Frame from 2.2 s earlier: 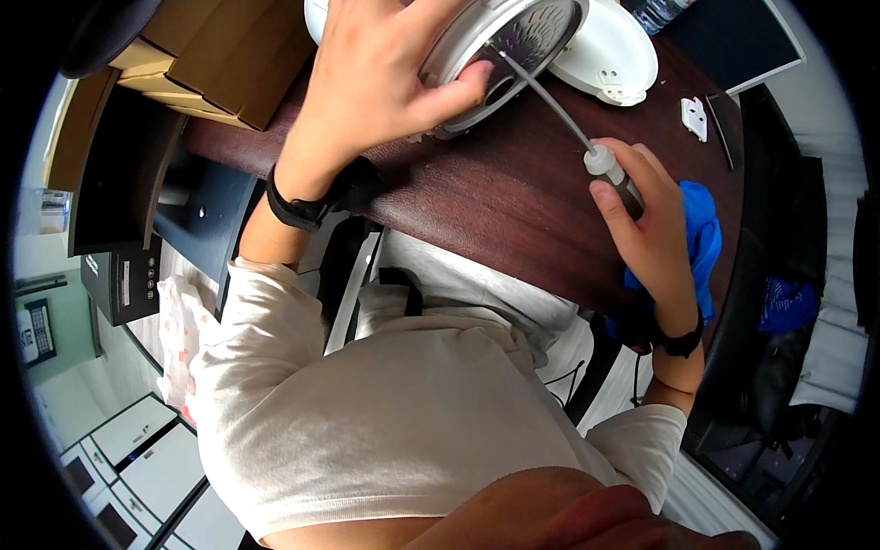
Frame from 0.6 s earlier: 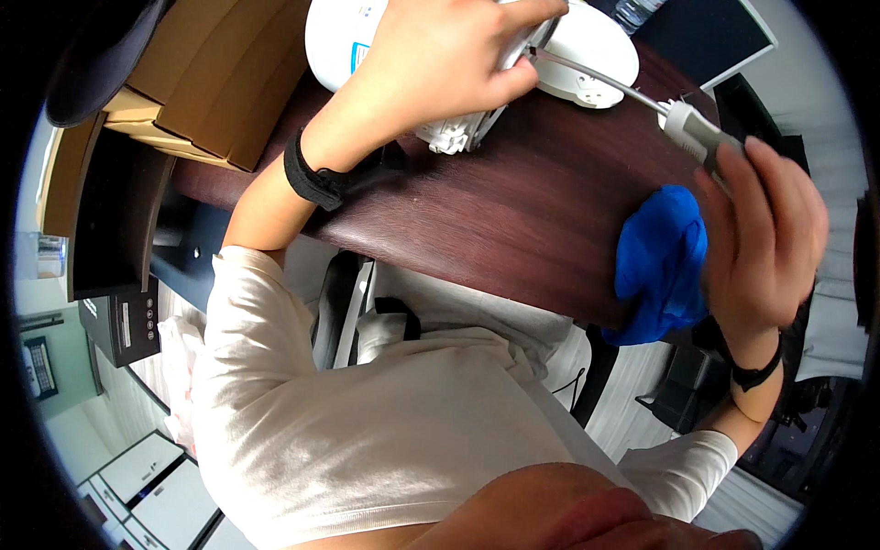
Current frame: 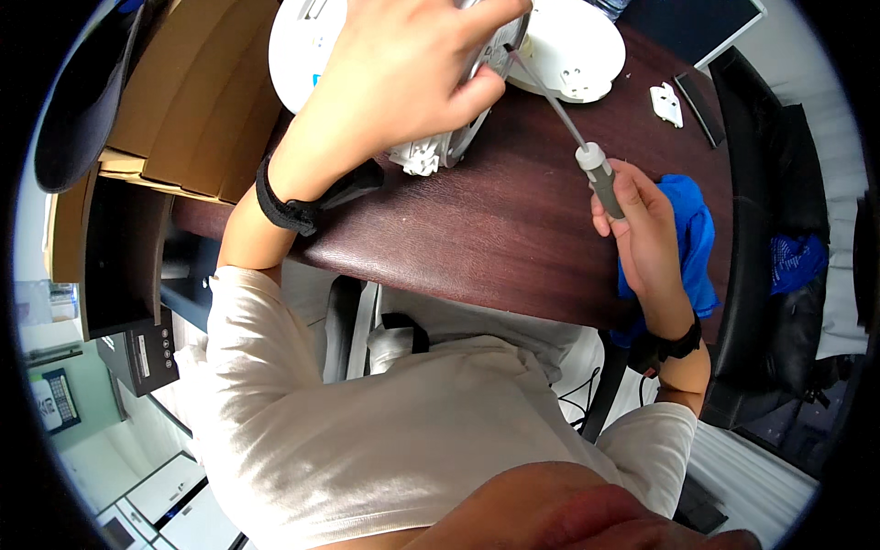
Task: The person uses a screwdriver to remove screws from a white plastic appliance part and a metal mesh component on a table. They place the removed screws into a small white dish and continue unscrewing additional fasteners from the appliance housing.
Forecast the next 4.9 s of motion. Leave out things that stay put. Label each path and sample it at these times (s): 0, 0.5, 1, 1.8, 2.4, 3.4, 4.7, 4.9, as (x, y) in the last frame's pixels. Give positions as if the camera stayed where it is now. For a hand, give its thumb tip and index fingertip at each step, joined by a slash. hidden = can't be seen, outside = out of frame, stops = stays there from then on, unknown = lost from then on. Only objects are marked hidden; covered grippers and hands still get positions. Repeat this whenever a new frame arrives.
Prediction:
gray and white screwdriver: (584, 148) (568, 158) (604, 115) (600, 145) (576, 160) (601, 150) (534, 176) (520, 181)
right hand: (621, 169)/(592, 163) (607, 174)/(572, 184) (624, 142)/(626, 117) (639, 163)/(600, 174) (612, 172)/(581, 192) (628, 181)/(617, 168) (522, 226)/(531, 199) (508, 231)/(509, 212)

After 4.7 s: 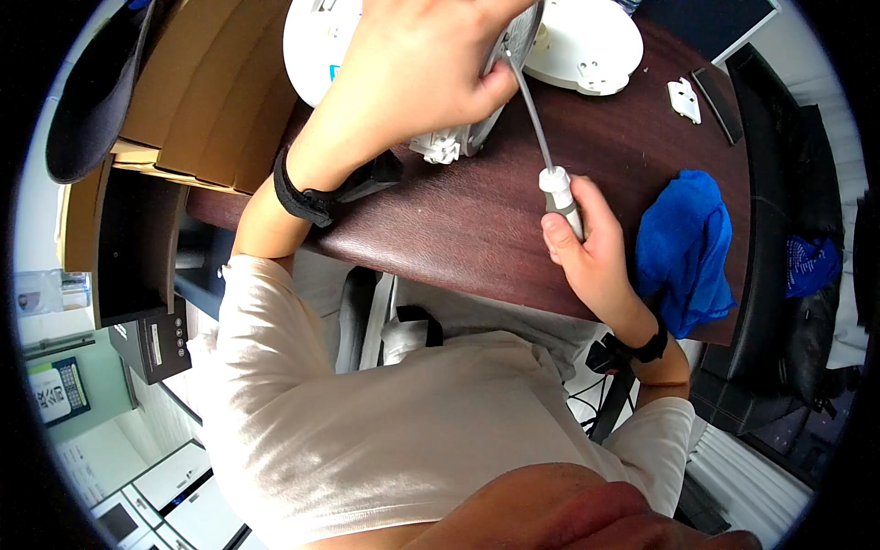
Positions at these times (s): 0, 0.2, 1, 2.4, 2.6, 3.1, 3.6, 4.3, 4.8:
gray and white screwdriver: (550, 169) (536, 174) (593, 60) (550, 31) (548, 36) (553, 33) (550, 23) (546, 23) (536, 35)
left hand: (498, 53)/outside (497, 53)/outside (505, 59)/outside (511, 60)/outside (517, 64)/outside (508, 61)/outside (509, 63)/outside (502, 58)/outside (497, 57)/outside
right hand: (538, 219)/(548, 192) (524, 224)/(525, 205) (539, 71)/(539, 77) (510, 52)/(525, 39) (511, 52)/(526, 31) (510, 49)/(526, 34) (509, 47)/(519, 47) (504, 49)/(514, 47) (508, 50)/(515, 29)

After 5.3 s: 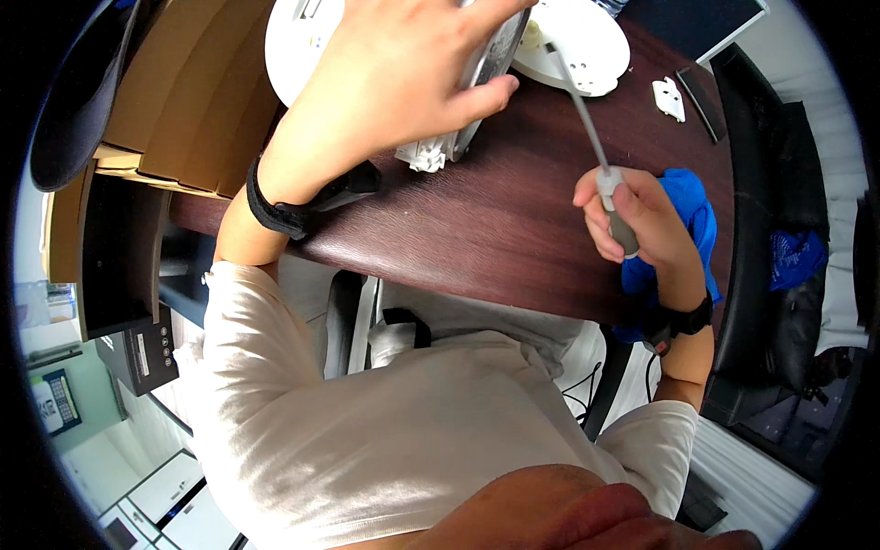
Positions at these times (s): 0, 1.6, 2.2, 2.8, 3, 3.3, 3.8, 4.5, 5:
gray and white screwdriver: (605, 169) (640, 91) (602, 153) (585, 155) (585, 154) (577, 164) (583, 165) (581, 168) (582, 173)
white rice cooker with metal inner lid: (393, 65) (393, 65) (398, 66) (406, 61) stops
left hand: (492, 72)/outside (483, 65)/outside (487, 58)/outside (499, 40)/outside (495, 45)/outside (497, 43)/outside (502, 42)/outside (486, 31)/outside (468, 38)/outside
right hand: (612, 181)/(576, 205) (638, 108)/(649, 75) (622, 152)/(566, 175) (601, 150)/(552, 175) (599, 151)/(553, 176) (589, 162)/(550, 184) (589, 166)/(555, 184) (586, 169)/(555, 188) (588, 185)/(558, 177)

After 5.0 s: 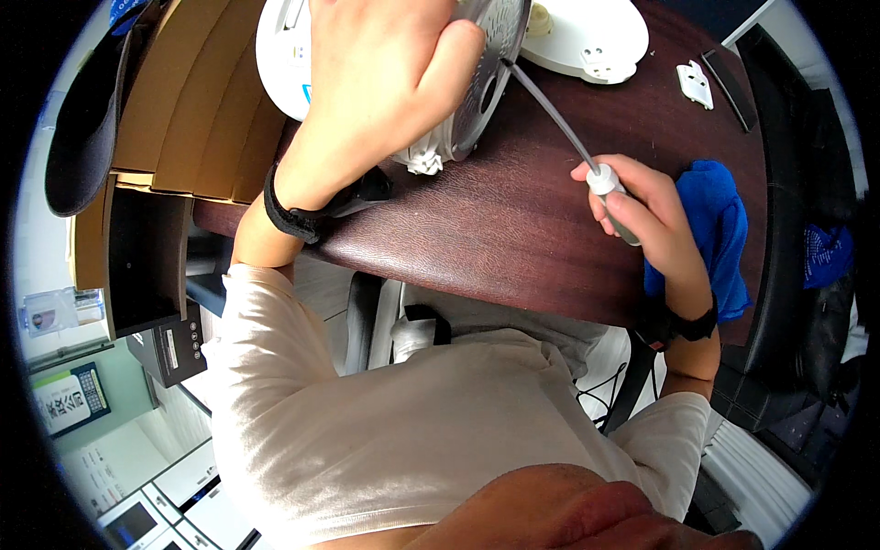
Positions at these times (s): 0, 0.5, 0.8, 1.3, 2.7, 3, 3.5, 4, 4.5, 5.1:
gray and white screwdriver: (597, 170) (596, 161) (594, 161) (601, 154) (515, 40) (529, 21) (525, 27) (526, 21) (514, 16) (653, 70)
white rice cooker with metal inner lid: (393, 66) (396, 59) (389, 62) (386, 63) (373, 63) (374, 64) (374, 61) (375, 62) (378, 61) (394, 50)
left hand: (450, 33)/outside (465, 58)/outside (468, 57)/outside (471, 58)/outside (485, 59)/outside (486, 55)/outside (484, 57)/outside (490, 57)/outside (467, 58)/outside (477, 51)/outside
right hand: (602, 184)/(572, 175) (611, 178)/(568, 164) (607, 176)/(564, 164) (610, 173)/(576, 165) (486, 59)/(502, 23) (488, 51)/(503, 42) (487, 52)/(501, 28) (485, 60)/(496, 34) (479, 55)/(485, 46) (631, 91)/(632, 107)

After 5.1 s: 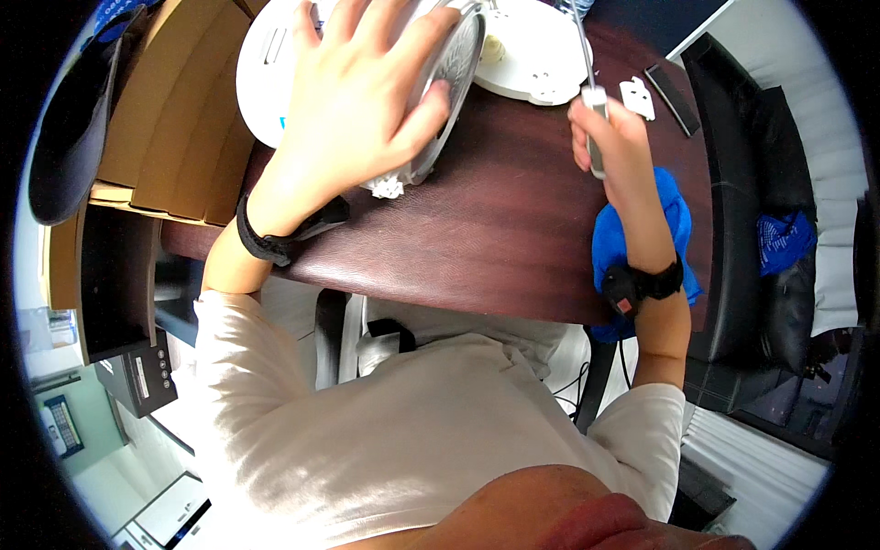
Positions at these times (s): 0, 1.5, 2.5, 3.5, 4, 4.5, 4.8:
gray and white screwdriver: (591, 89) (633, 134) (641, 135) (658, 133) (653, 134) (622, 144) (597, 157)
white rice cooker with metal inner lid: (369, 82) (328, 140) (355, 133) stops
white plastic lid cover: (528, 56) (528, 56) (528, 56) (528, 56) (537, 120) (556, 152) (548, 143)
left hand: (436, 82)/(461, 9) (309, 157)/(217, 158) (390, 183)/(365, 154) (570, 210)/(609, 168) (473, 154)/(487, 132) (501, 167)/(517, 152) (490, 156)/(493, 135)
right hand: (571, 109)/(572, 124) (616, 144)/(612, 151) (624, 146)/(620, 153) (639, 141)/(634, 150) (634, 142)/(631, 149) (604, 157)/(603, 173) (585, 174)/(586, 187)

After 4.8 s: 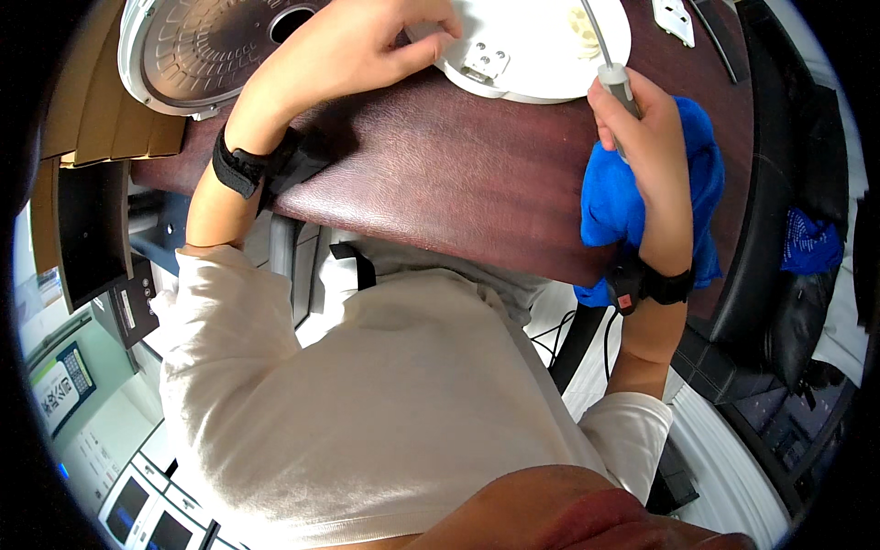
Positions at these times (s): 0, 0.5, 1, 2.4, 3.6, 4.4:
gray and white screwdriver: (609, 66) (558, 136) (556, 135) (649, 133) (643, 94) (637, 79)
white plastic lid cover: (533, 36) (523, 29) (515, 28) (519, 39) (509, 40) (510, 40)
left hand: (445, 49)/(454, 23) (438, 80)/(438, 46) (440, 86)/(456, 46) (444, 69)/(452, 51) (452, 80)/(461, 63) (454, 78)/(464, 63)
right hand: (588, 86)/(590, 104) (566, 163)/(575, 153) (566, 160)/(572, 151) (653, 174)/(636, 135) (668, 111)/(652, 87) (660, 89)/(649, 76)

